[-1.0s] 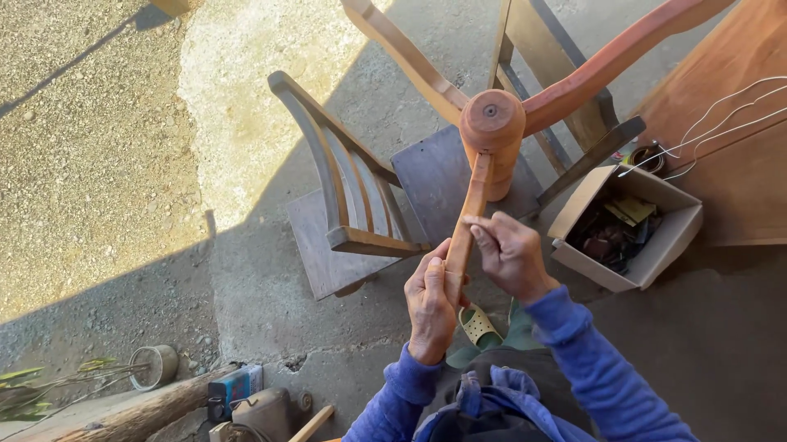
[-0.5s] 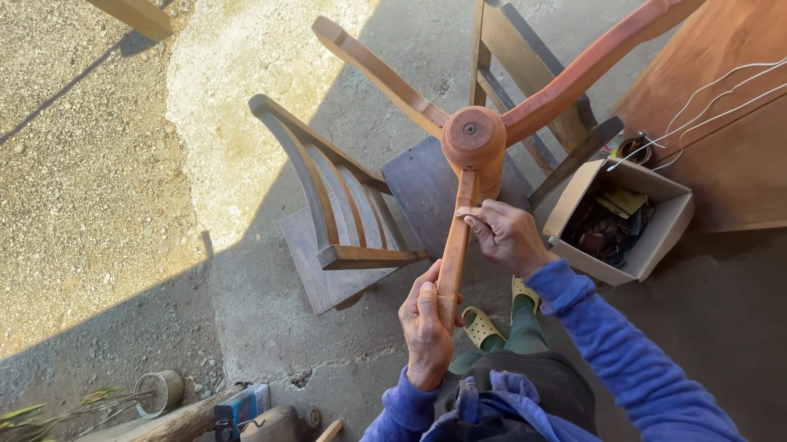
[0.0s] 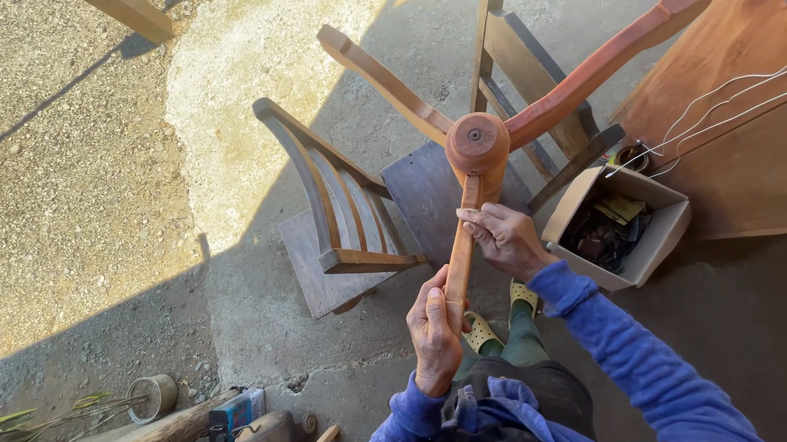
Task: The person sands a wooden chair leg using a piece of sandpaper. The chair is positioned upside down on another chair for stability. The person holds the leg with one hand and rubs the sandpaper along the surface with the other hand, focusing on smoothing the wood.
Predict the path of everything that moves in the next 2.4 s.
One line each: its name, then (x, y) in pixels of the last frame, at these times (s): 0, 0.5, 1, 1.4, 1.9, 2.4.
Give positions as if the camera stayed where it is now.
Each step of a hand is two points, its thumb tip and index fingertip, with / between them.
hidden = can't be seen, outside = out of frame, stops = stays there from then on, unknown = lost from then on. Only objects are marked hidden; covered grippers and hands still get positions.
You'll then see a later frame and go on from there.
three-legged wooden pedestal base: (476, 152) (472, 154) (466, 161) (472, 169) (464, 176) (465, 157)
piece of reddish-brown sandpaper: (466, 215) (464, 251) (463, 282) (465, 286) (534, 319) (624, 248)
left hand: (432, 288)/(450, 266) (431, 284)/(451, 263) (433, 277)/(453, 258) (446, 279)/(462, 257) (486, 289)/(495, 264) (429, 260)/(409, 233)
right hand: (468, 220)/(463, 207) (466, 254)/(456, 248) (462, 291)/(454, 275) (468, 295)/(459, 279) (497, 321)/(510, 284) (580, 261)/(584, 221)

